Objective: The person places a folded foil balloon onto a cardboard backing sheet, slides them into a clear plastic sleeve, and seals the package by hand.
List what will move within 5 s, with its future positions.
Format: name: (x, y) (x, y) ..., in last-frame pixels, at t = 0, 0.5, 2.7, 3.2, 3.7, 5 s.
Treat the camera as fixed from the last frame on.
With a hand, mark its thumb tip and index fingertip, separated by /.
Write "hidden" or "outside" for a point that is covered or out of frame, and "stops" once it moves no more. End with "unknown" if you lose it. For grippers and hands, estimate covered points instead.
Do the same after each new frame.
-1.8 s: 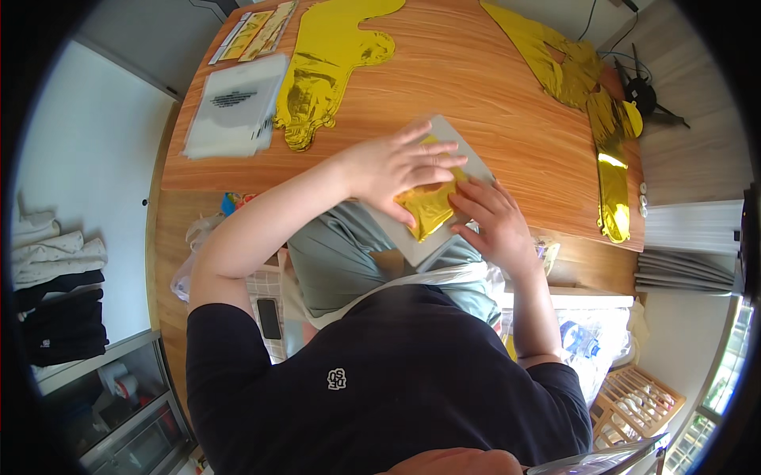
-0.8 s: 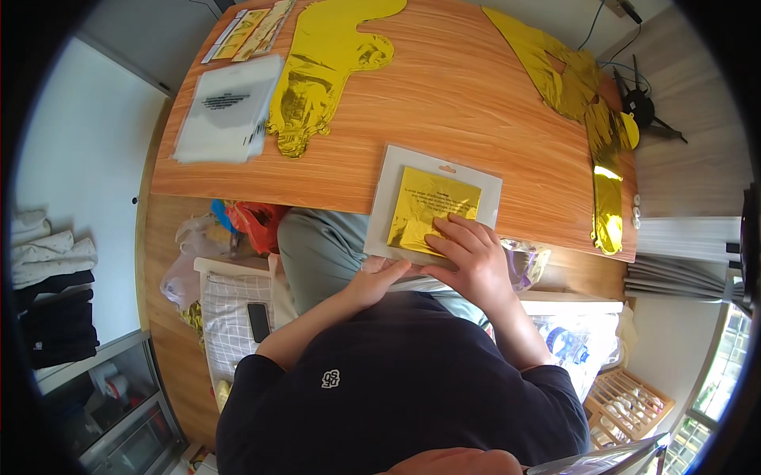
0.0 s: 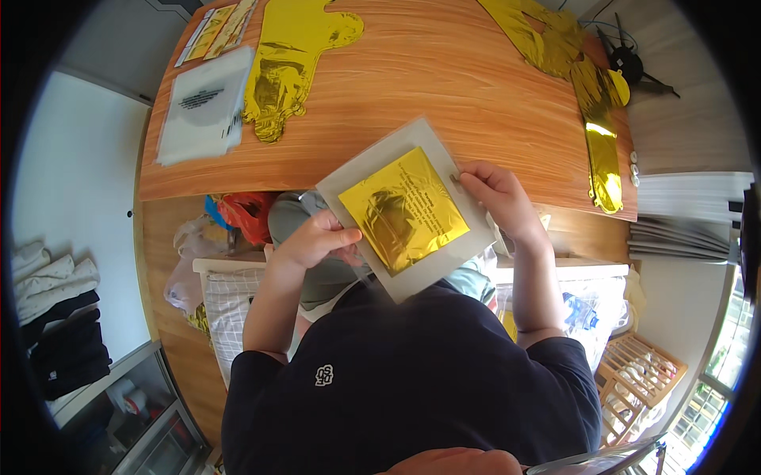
clear sleeve with gold foil balloon and backing card: (404, 211) (392, 216) (492, 164) (492, 164) (492, 164) (465, 142)
black smartphone: (254, 316) (254, 316) (254, 316) (254, 316) (256, 325) (271, 302)
left hand: (355, 231)/(368, 216) (328, 211)/(345, 196) (279, 323)/(256, 321) (266, 340)/(244, 340) (278, 325)/(255, 329) (247, 343)/(247, 347)
right hand: (463, 176)/(454, 170) (460, 220)/(462, 221) (636, 137)/(631, 128) (597, 120)/(600, 121) (618, 109)/(635, 106) (501, 178)/(502, 150)

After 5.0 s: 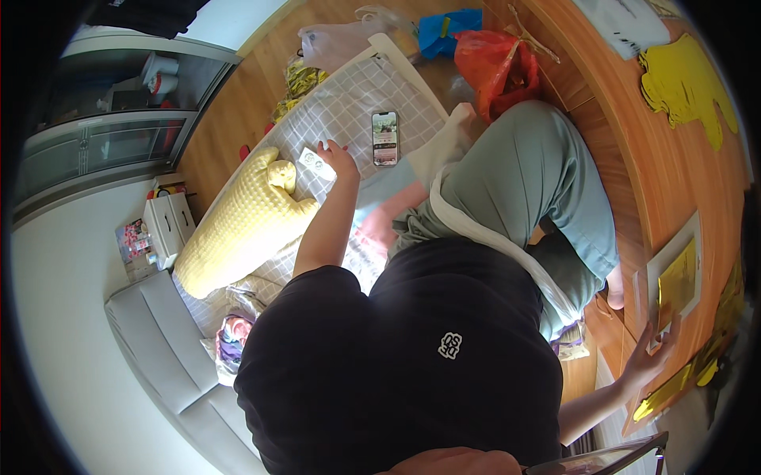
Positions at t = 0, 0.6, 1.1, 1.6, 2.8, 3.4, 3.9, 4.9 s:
left hand: (329, 139)/(321, 141) (334, 137)/(325, 135) (395, 53)/(392, 37) (684, 282)/(696, 294) (653, 292)/(681, 290) stops
right hand: (657, 323)/(677, 316) (661, 316)/(665, 318) (668, 314)/(680, 305) (653, 359)/(664, 343) (626, 359)/(637, 353) (632, 356)/(642, 353) (637, 348)/(643, 352) (653, 328)/(663, 329)

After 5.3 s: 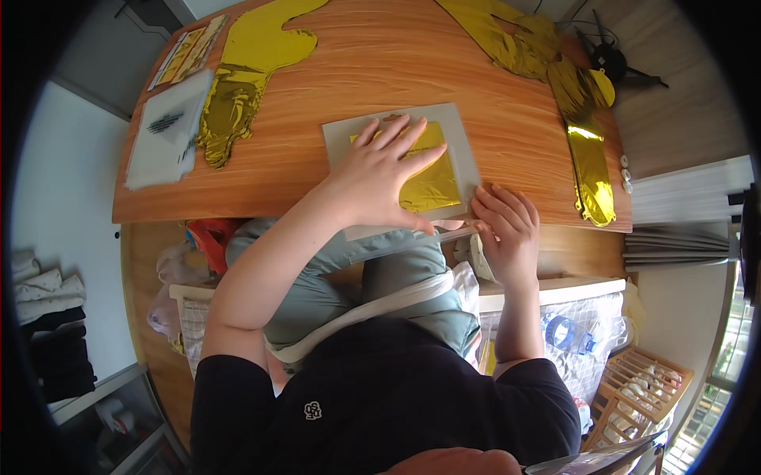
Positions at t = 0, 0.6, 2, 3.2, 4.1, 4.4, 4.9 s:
left hand: (426, 222)/(439, 143) (414, 207)/(419, 130) (375, 207)/(375, 130) (337, 170)/(335, 89) (295, 241)/(311, 254) (327, 222)/(360, 239) (335, 216)/(358, 243)
right hand: (477, 218)/(477, 204) (408, 157)/(413, 117) (393, 183)/(416, 119) (317, 405)/(299, 390) (369, 425)/(360, 412) (400, 281)/(390, 277) (347, 243)/(346, 233)

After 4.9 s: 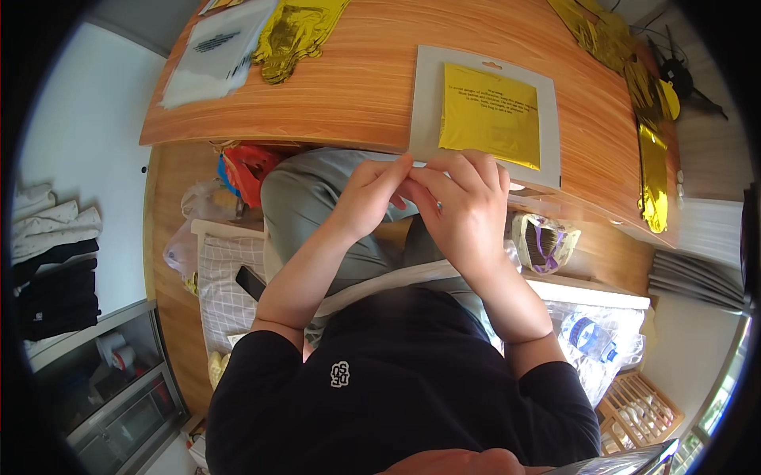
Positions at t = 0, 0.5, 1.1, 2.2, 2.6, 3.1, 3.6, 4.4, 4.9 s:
clear sleeve with gold foil balloon and backing card: (489, 116) (490, 118) (477, 126) (469, 142) (470, 140) (441, 148) (443, 142) (449, 136) (448, 135)
left hand: (404, 155)/(422, 191) (407, 159)/(424, 195) (390, 166)/(404, 196) (404, 194)/(405, 178) (375, 214)/(361, 141) (387, 132)/(384, 123) (403, 131)/(392, 118) (420, 112)/(460, 60) (462, 182)/(513, 152)
right hand: (414, 186)/(417, 174) (428, 200)/(417, 185) (682, 264)/(674, 281) (518, 221)/(527, 207) (508, 224)/(513, 219) (472, 239)/(484, 229) (459, 265)/(488, 222) (477, 217)/(490, 194) (489, 213)/(506, 187)

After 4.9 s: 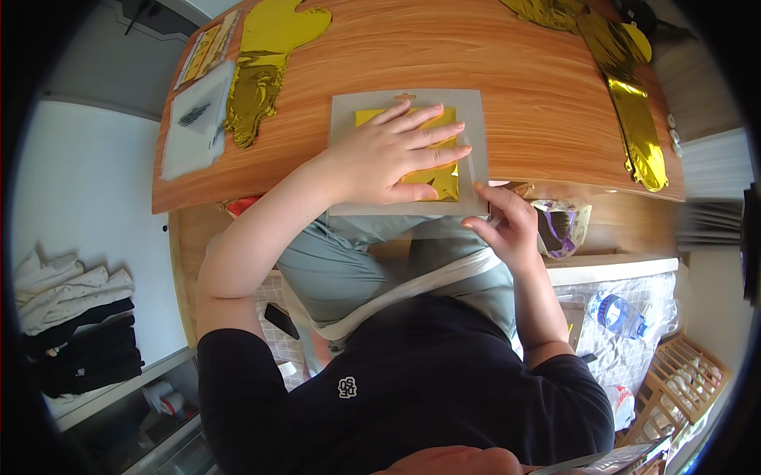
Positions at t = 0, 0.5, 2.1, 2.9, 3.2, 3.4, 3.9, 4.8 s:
clear sleeve with gold foil balloon and backing card: (408, 153) (406, 153) (428, 152) (427, 152) (422, 154) (421, 162) (415, 162) (413, 191)
left hand: (429, 195)/(469, 153) (429, 207)/(469, 148) (378, 216)/(379, 200) (363, 208)/(360, 189) (359, 208)/(334, 181) (345, 208)/(336, 185) (364, 254)/(415, 218) (293, 225)/(343, 185)
right hand: (464, 217)/(474, 188) (474, 216)/(478, 208) (506, 217)/(507, 213) (503, 213)/(514, 222) (505, 207)/(510, 206) (501, 213)/(500, 214) (490, 225)/(489, 229) (510, 230)/(525, 215)

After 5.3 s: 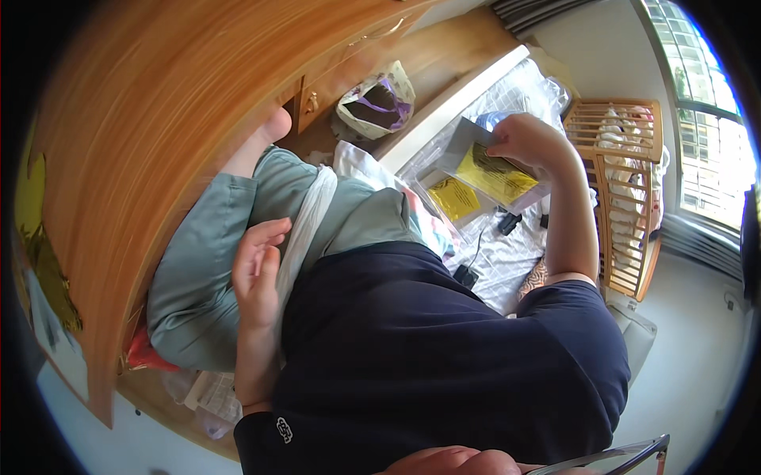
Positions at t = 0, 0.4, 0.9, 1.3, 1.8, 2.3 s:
clear sleeve with gold foil balloon and backing card: (496, 170) (452, 192) (412, 211) hidden hidden hidden
left hand: (270, 245)/(280, 223) (271, 252)/(281, 240) (309, 259)/(289, 216) (208, 344)/(205, 332) (152, 360)/(155, 349) (174, 346)/(176, 348)
right hand: (491, 154)/(498, 144) (459, 177)/(470, 164) (296, 232)/(287, 230) (205, 336)/(194, 347) (152, 361)/(146, 365) (164, 338)/(164, 337)

